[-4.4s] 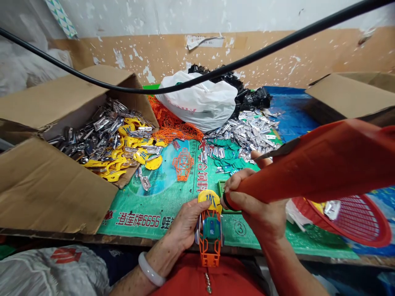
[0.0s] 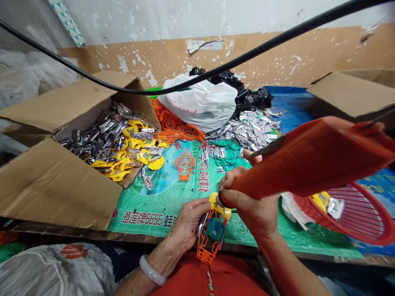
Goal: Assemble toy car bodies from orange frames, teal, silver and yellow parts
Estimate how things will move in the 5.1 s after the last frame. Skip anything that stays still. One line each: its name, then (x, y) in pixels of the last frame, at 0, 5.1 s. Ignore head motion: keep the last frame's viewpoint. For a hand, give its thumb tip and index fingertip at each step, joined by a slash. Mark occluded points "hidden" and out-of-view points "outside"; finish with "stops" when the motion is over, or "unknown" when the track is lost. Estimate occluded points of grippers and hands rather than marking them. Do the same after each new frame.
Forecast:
orange electric screwdriver: (299, 161) (279, 101)
left hand: (218, 203)/(220, 205) (176, 213)/(175, 201)
right hand: (222, 190)/(230, 189) (216, 157)/(214, 159)

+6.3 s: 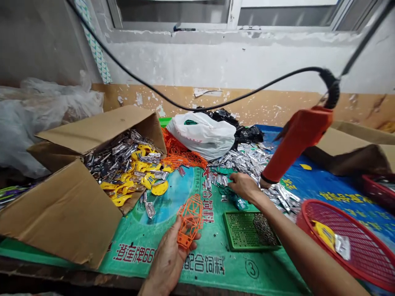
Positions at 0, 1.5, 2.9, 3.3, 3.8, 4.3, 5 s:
orange plastic car frame: (190, 220) (200, 223) (191, 227) (193, 229) (195, 230) stops
left hand: (183, 218)/(190, 218) (195, 221)/(200, 215) (195, 220)/(198, 221) (197, 223)/(196, 222) (199, 226)/(197, 222) (205, 233)/(201, 225) (199, 230)/(200, 222)
right hand: (225, 183)/(229, 182) (212, 239)/(195, 221) (206, 239)/(209, 225) (199, 244)/(203, 225) (202, 244)/(202, 226) (202, 244)/(204, 229) (202, 244)/(204, 229)

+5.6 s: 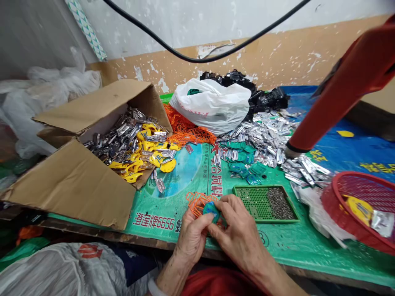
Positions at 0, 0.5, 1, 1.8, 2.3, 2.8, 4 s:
orange electric screwdriver: (343, 90) (343, 90) (343, 90) (343, 90) (311, 105) (343, 154) (337, 161)
orange plastic car frame: (203, 207) (207, 213) (219, 233) (233, 251) (235, 241) (235, 238) (240, 242)
teal plastic roof part: (211, 211) (216, 219) (230, 241) (234, 245) (237, 238) (239, 236) (242, 240)
left hand: (215, 213)/(213, 200) (219, 220)/(219, 207) (236, 243)/(235, 226) (239, 244)/(235, 228) (241, 237)/(241, 228) (242, 235)/(242, 227) (248, 240)/(248, 231)
right hand: (211, 218)/(211, 209) (211, 228)/(215, 222) (224, 252)/(228, 241) (341, 179)/outside (269, 135)/(276, 126) (274, 171)/(279, 168) (274, 175)/(282, 175)

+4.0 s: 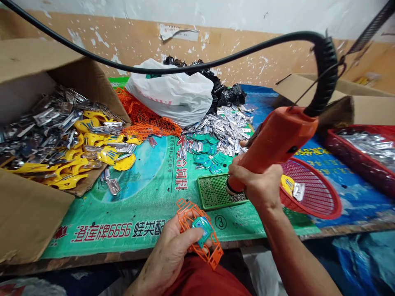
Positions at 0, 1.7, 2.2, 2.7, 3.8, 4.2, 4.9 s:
orange electric screwdriver: (272, 146) (271, 185) hidden (287, 152) (303, 145) (287, 178) (284, 176)
orange plastic car frame: (199, 233) (196, 229) (197, 231) (200, 229) (188, 217) stops
teal plastic roof part: (201, 230) (200, 225) (201, 228) (203, 227) (189, 213) stops
left hand: (206, 229)/(208, 220) (205, 229)/(206, 215) (206, 232)/(207, 222) (209, 230)/(209, 225) (191, 213)/(189, 203) stops
right hand: (228, 164)/(235, 162) (213, 205)/(230, 160) (225, 210)/(238, 156) (229, 169)/(238, 173) (239, 168)/(250, 159) (233, 192)/(251, 149) (223, 196)/(240, 165)

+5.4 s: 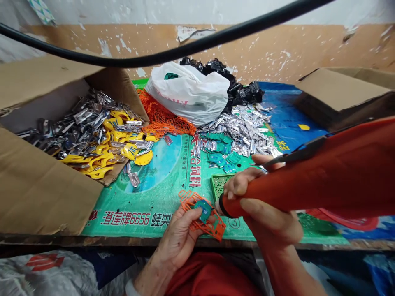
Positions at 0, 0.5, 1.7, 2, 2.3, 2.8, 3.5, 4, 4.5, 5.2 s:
orange electric screwdriver: (321, 177) (335, 153) (296, 157) (319, 168) (305, 194) (297, 192) (299, 192) (307, 188) (319, 103) (249, 74)
orange plastic car frame: (202, 215) (205, 215) (205, 216) (206, 216) (205, 216) (204, 215) (204, 217) (202, 216) (196, 214) (178, 205)
teal plastic roof part: (203, 210) (206, 211) (205, 212) (206, 211) (204, 211) (205, 210) (205, 212) (204, 211) (198, 210) (183, 204)
left hand: (204, 208)/(203, 200) (207, 208)/(204, 202) (206, 210)/(203, 202) (206, 209)/(205, 203) (206, 209)/(207, 201) (206, 209)/(206, 200) (209, 207)/(209, 199) (205, 206)/(206, 201) (196, 205)/(199, 198) (179, 201)/(177, 191)
right hand: (238, 197)/(258, 159) (255, 173)/(266, 164) (239, 172)/(250, 170) (269, 173)/(286, 144) (261, 206)/(278, 159) (241, 209)/(255, 159) (229, 209)/(233, 178) (267, 191)/(289, 144) (250, 157)/(335, 114) (193, 155)/(194, 151)

